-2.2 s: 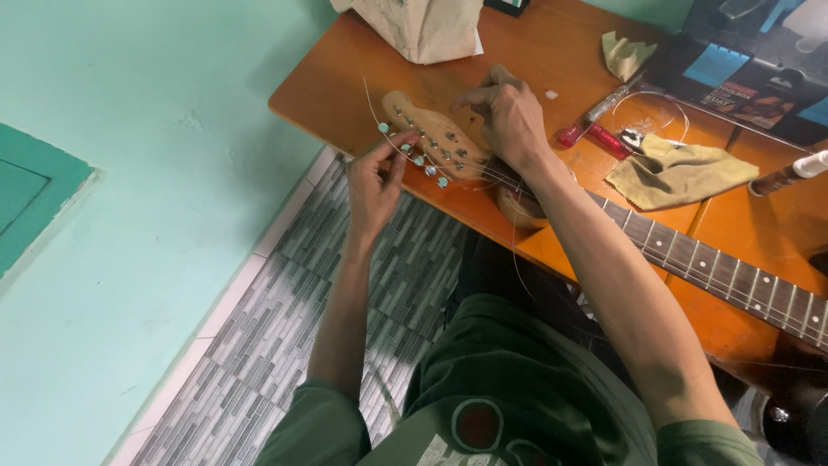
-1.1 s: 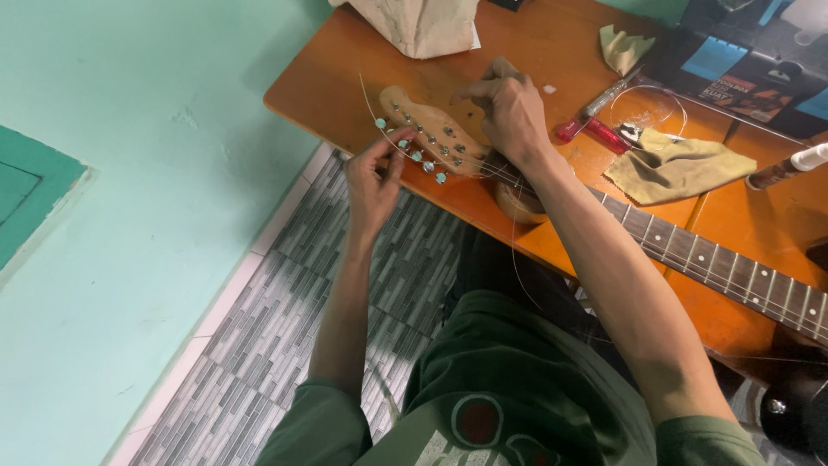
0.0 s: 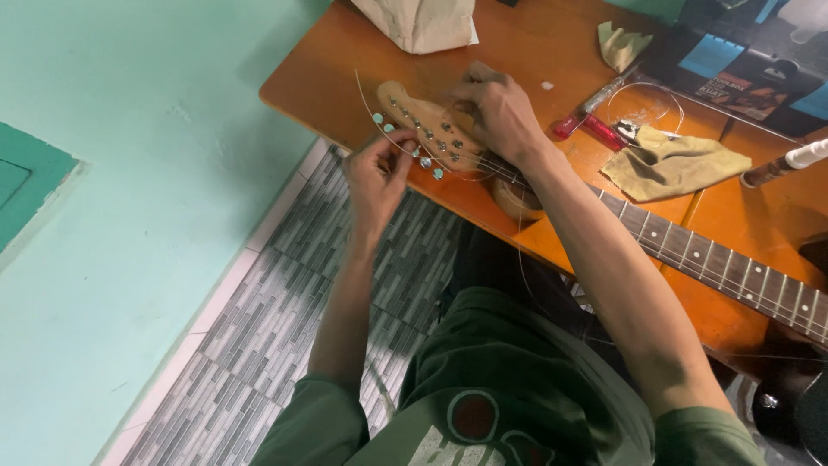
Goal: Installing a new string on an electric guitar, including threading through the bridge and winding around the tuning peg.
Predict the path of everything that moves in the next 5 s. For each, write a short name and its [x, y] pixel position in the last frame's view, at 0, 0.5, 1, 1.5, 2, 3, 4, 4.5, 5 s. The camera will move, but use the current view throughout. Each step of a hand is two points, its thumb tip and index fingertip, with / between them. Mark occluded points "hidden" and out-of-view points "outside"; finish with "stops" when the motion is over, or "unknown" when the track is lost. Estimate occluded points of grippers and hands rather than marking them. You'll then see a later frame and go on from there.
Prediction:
thin metal guitar string: [446, 98] [431, 109] [455, 109] [454, 113] [509, 168] [522, 162] [523, 166] [531, 166] [530, 168]
left hand: [412, 148]/[416, 137] [430, 150]/[427, 145] [426, 156]/[428, 156] [433, 163]/[433, 166] [437, 164]/[439, 167] [407, 163]/[403, 146] [411, 153]/[415, 167] [409, 164]/[408, 144] [413, 155]/[409, 158]
right hand: [468, 107]/[439, 96] [452, 119]/[425, 102] [477, 106]/[453, 109] [463, 114]/[450, 115] [550, 188]/[541, 180] [565, 187]/[552, 183] [564, 193]/[551, 189] [559, 202]/[574, 196] [557, 199]/[585, 207]

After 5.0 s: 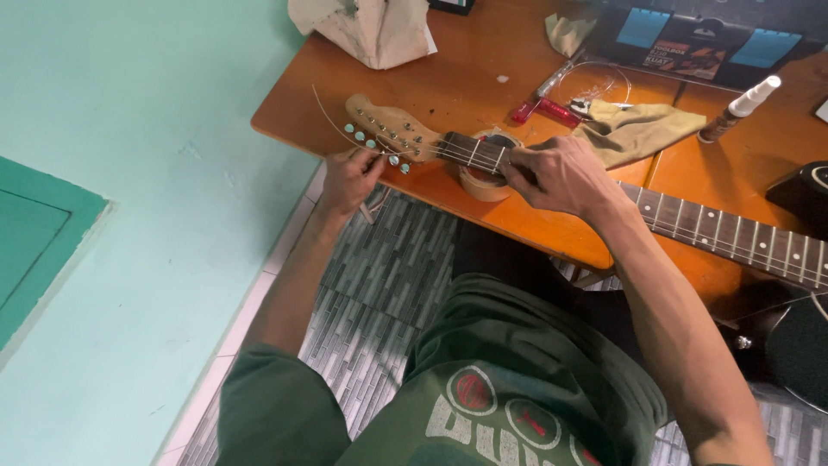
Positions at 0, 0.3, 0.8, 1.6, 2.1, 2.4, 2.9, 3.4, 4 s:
thin metal guitar string: [476, 148] [474, 149] [472, 150] [493, 127] [476, 124] [463, 100] [447, 75] [457, 80] [380, 88]
left hand: [384, 156]/[382, 159] [380, 149]/[379, 161] [384, 139]/[394, 124] [376, 131]/[382, 128] [397, 150]/[393, 147] [389, 154]/[386, 145] [389, 162]/[391, 158] [390, 160]/[391, 159] [393, 168]/[396, 167]
right hand: [505, 172]/[532, 176] [504, 175]/[539, 180] [506, 178]/[542, 183] [518, 140]/[537, 150] [508, 143]/[532, 153] [492, 136]/[498, 129] [488, 86]/[480, 90] [478, 105]/[462, 88] [395, 86]/[394, 96]

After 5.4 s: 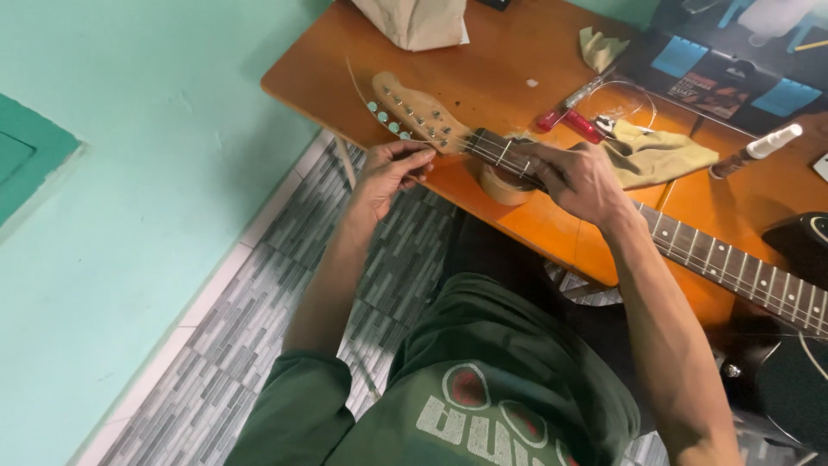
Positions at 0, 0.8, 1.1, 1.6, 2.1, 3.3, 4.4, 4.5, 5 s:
left hand: [434, 153]/[432, 149] [431, 134]/[420, 131] [436, 132]/[426, 127] [431, 135]/[421, 136] [427, 133]/[421, 126] [416, 138]/[416, 129] [416, 141]/[417, 129] [412, 137]/[414, 125] [427, 134]/[422, 130]

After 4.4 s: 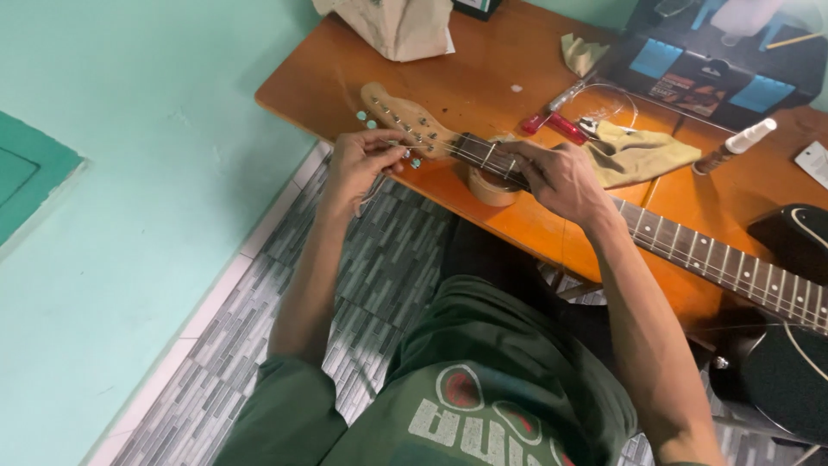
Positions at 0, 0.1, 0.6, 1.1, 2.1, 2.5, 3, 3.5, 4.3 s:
left hand: [403, 149]/[404, 138] [400, 146]/[401, 134] [415, 142]/[410, 139] [411, 135]/[398, 138] [403, 150]/[405, 147] [398, 150]/[403, 148] [401, 146]/[407, 143] [386, 144]/[388, 145] [417, 129]/[417, 124]

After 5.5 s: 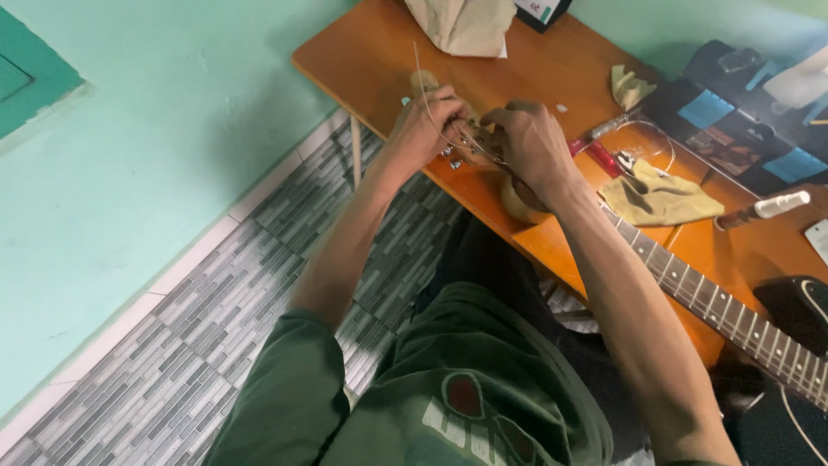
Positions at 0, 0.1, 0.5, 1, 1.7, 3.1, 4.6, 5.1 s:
thin metal guitar string: [486, 140] [485, 139] [500, 145] [498, 145] [505, 139] [493, 142] [500, 152] [502, 152]
left hand: [462, 122]/[460, 122] [461, 123]/[460, 121] [466, 120]/[466, 119] [423, 128]/[432, 121] [462, 120]/[465, 123] [448, 120]/[460, 115] [439, 135]/[434, 157] [433, 149]/[432, 143]
right hand: [499, 128]/[486, 122] [490, 133]/[482, 123] [535, 145]/[505, 142] [529, 141]/[499, 144] [540, 143]/[504, 127] [516, 159]/[506, 152] [502, 181]/[498, 155] [501, 180]/[496, 148]

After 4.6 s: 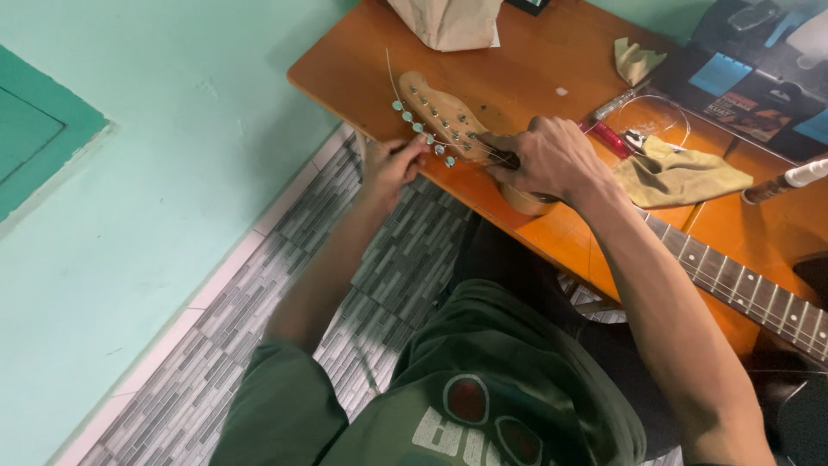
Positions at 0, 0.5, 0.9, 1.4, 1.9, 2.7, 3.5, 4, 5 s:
left hand: [426, 136]/[425, 158] [428, 149]/[426, 144] [426, 128]/[422, 151] [414, 125]/[412, 134] [419, 136]/[416, 130] [430, 139]/[430, 151] [426, 148]/[423, 138] [426, 141]/[424, 142] [423, 151]/[429, 135]

